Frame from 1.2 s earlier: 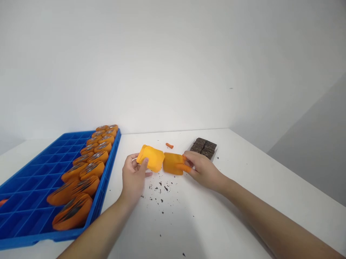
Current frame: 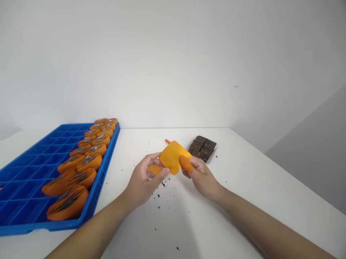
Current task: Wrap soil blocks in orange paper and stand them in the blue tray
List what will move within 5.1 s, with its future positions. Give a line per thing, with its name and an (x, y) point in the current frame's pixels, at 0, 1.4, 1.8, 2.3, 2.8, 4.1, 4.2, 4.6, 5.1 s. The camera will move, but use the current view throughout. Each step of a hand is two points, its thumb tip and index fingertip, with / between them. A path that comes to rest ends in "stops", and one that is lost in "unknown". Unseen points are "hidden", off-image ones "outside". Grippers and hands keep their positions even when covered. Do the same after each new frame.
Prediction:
orange paper pouch: (174, 157) (172, 178) (173, 181) (168, 177) (166, 177) (169, 163) (169, 160) (173, 174) (168, 174)
left hand: (168, 168)/(163, 154) (172, 178)/(181, 175) (173, 181)/(182, 179) (171, 177)/(180, 176) (170, 177)/(174, 175) (166, 167)/(156, 155) (170, 173)/(166, 163) (170, 175)/(177, 179) (168, 176)/(170, 182)
right hand: (180, 156)/(180, 172) (169, 178)/(178, 182) (169, 176)/(173, 178) (169, 175)/(178, 179) (169, 175)/(174, 177) (169, 173)/(171, 179) (170, 170)/(169, 176) (165, 182)/(172, 182) (201, 145)/(203, 143)

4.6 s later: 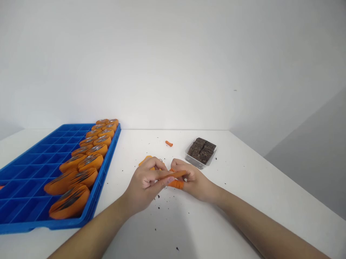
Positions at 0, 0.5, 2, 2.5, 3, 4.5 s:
orange paper pouch: (173, 175) (168, 174) (167, 177) (166, 175) (168, 176) (168, 173)
thin dark soil block: hidden hidden (199, 151) (190, 152) (184, 174) (178, 167)
left hand: (171, 176)/(177, 180) (168, 176)/(170, 183) (164, 178)/(165, 180) (168, 180)/(162, 181) (168, 181)/(162, 184) (168, 173)/(166, 179)
right hand: (165, 182)/(172, 183) (200, 147)/(202, 145) (206, 155)/(197, 152) (191, 154)/(204, 157) (186, 176)/(192, 174) (180, 167)/(184, 165)

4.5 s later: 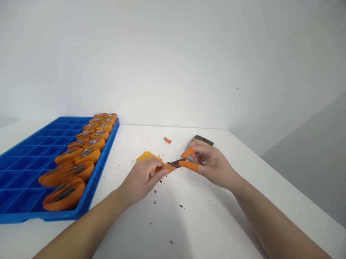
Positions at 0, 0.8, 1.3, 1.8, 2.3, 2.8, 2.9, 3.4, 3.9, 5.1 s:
orange paper pouch: (167, 168) (159, 173) (160, 169) (161, 170) (161, 171) (161, 172) (161, 172) (162, 173) (163, 176) (164, 169)
thin dark soil block: (176, 163) (166, 169) (166, 163) (168, 165) (167, 165) (166, 165) (166, 165) (167, 168) (168, 175) (172, 161)
left hand: (166, 169)/(164, 175) (165, 176)/(162, 180) (170, 178)/(162, 174) (169, 175)/(166, 173) (169, 175)/(165, 174) (167, 173)/(164, 175) (166, 173)/(163, 175) (160, 176)/(164, 174) (166, 177)/(169, 175) (163, 164)/(166, 165)
right hand: (179, 163)/(183, 161) (168, 169)/(169, 171) (176, 162)/(171, 171) (183, 158)/(180, 173) (191, 156)/(185, 172) (184, 165)/(185, 180) (176, 170)/(181, 179) (167, 181)/(162, 177) (170, 180)/(174, 177) (177, 163)/(187, 171)

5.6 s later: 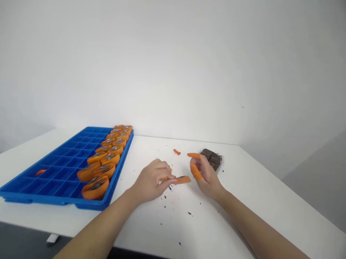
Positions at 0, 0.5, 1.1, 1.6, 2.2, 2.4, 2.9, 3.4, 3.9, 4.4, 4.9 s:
orange paper pouch: (179, 180) (59, 188) (79, 172) (88, 171) (91, 166) (90, 167) (90, 170) stops
left hand: (175, 179)/(173, 184) (37, 195)/(51, 191) (73, 173)/(73, 179) (87, 173)/(84, 177) (88, 173)/(81, 183) (88, 173)/(83, 182) (75, 169)/(73, 173) (165, 179)/(159, 171) (167, 180)/(158, 178) (157, 169)/(155, 174) (161, 170)/(156, 178)
right hand: (192, 164)/(187, 159) (188, 162)/(184, 153) (188, 162)/(182, 155) (189, 162)/(182, 155) (189, 163)/(181, 154) (188, 163)/(180, 154) (183, 165)/(178, 156) (179, 169)/(180, 171) (184, 174)/(181, 173) (185, 173)/(196, 180) (185, 172)/(198, 180)

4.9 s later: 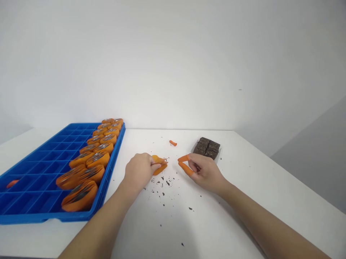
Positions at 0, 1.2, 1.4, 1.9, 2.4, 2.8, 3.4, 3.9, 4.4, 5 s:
orange paper pouch: (159, 163) (173, 164) (174, 168) (177, 171) (175, 166) (176, 167) (179, 169) (181, 169) (180, 169) (177, 173)
thin dark soil block: hidden hidden hidden hidden hidden (203, 150) (199, 147) (197, 159) (194, 159) (191, 165)
left hand: (158, 165)/(153, 173) (180, 166)/(185, 167) (178, 167)/(184, 171) (174, 172)/(181, 173) (175, 167)/(167, 173) (176, 169)/(169, 174) (183, 168)/(176, 173) (185, 169)/(176, 174) (185, 169)/(177, 173) (191, 175)/(176, 168)
right hand: (184, 164)/(198, 172) (183, 164)/(193, 173) (180, 168)/(191, 175) (207, 143)/(206, 141) (201, 153)/(203, 147) (203, 152)/(203, 149) (203, 146)/(206, 151) (201, 154)/(206, 163) (201, 156)/(206, 164) (197, 163)/(206, 169)

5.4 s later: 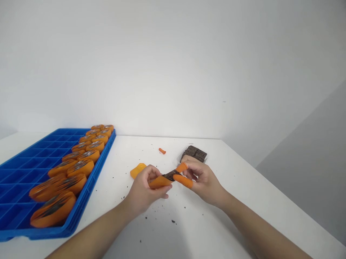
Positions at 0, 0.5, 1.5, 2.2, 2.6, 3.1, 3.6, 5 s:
thin dark soil block: (170, 176) (168, 177) (164, 176) (165, 177) (164, 178) (163, 179) (162, 180) hidden
left hand: (173, 184)/(160, 178) (168, 185)/(161, 182) (167, 185)/(161, 180) (162, 184)/(159, 183) (160, 185)/(158, 183) (160, 186)/(159, 181) (165, 185)/(159, 185) (159, 169)/(162, 177)
right hand: (173, 176)/(183, 181) (169, 178)/(181, 185) (171, 184)/(174, 183) (167, 186)/(168, 185) (167, 183)/(173, 187) (168, 182)/(166, 181) (165, 188)/(170, 184) (170, 178)/(181, 184)

